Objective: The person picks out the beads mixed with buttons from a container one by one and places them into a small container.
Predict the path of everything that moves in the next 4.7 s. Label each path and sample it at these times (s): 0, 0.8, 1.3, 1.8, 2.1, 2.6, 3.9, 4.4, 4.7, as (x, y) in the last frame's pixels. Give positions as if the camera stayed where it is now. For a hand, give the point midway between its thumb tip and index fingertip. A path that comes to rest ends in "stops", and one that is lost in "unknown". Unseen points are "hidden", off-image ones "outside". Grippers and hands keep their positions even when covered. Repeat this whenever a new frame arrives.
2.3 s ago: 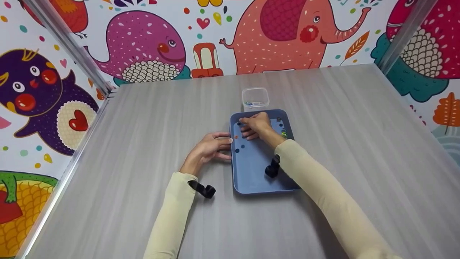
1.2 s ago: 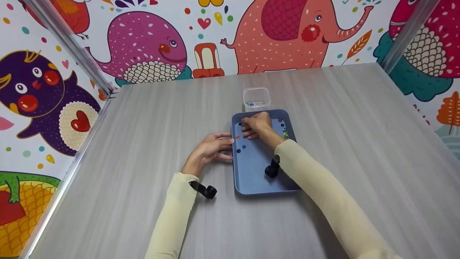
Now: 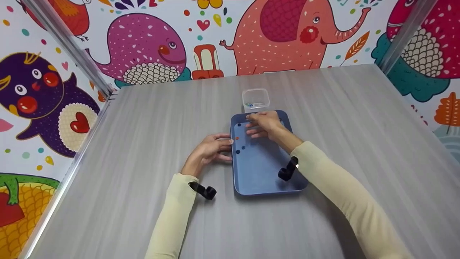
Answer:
dark reddish bead: (247, 117) (258, 104) (260, 103) (261, 103) (261, 104) (252, 104) stops
right hand: (248, 121) (259, 108) (261, 106) (261, 106) (261, 107) (260, 107) (261, 121) (260, 124) (261, 125)

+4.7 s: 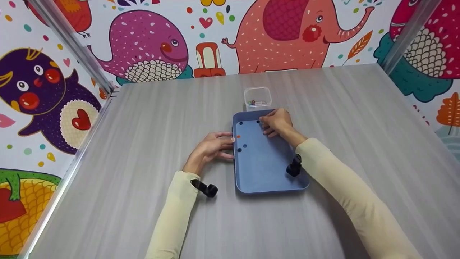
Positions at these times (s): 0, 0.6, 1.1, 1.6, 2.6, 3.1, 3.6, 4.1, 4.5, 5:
green bead: (262, 121) (261, 121) (262, 121) (262, 121) (261, 119) (260, 115) (262, 106) (263, 102) (260, 101) (259, 101)
right hand: (262, 123) (261, 125) (262, 125) (263, 125) (262, 124) (262, 119) (263, 110) (264, 104) (261, 104) (260, 104)

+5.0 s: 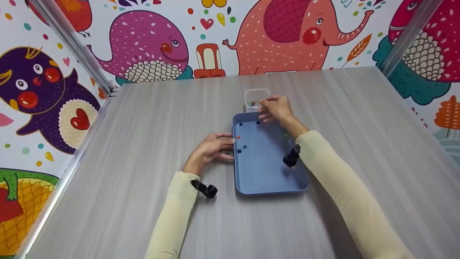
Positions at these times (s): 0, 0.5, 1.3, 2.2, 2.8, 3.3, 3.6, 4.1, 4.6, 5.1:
green bead: (259, 102) (261, 103) (250, 104) stops
right hand: (260, 105) (262, 107) (265, 105) (272, 112) (283, 121) (292, 131) (295, 138) (296, 141) stops

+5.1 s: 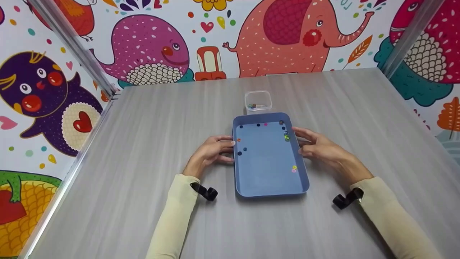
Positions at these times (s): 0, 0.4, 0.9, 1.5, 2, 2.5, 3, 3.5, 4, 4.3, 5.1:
left hand: (234, 144) (234, 144) (233, 143) (234, 138) (244, 138) (256, 130) (266, 127) (273, 128) (273, 128) (273, 128) (277, 127)

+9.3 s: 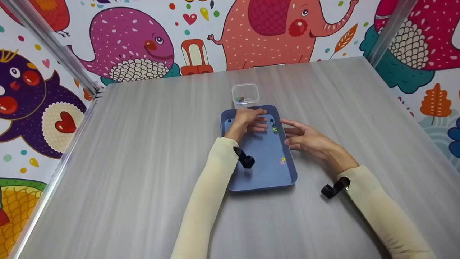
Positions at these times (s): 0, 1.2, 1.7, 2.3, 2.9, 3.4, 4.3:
amber brown bead: (265, 112) (243, 98) (242, 98) (242, 99) (252, 98) stops
left hand: (265, 116) (241, 102) (239, 102) (238, 103) (239, 105) (246, 108) (261, 118)

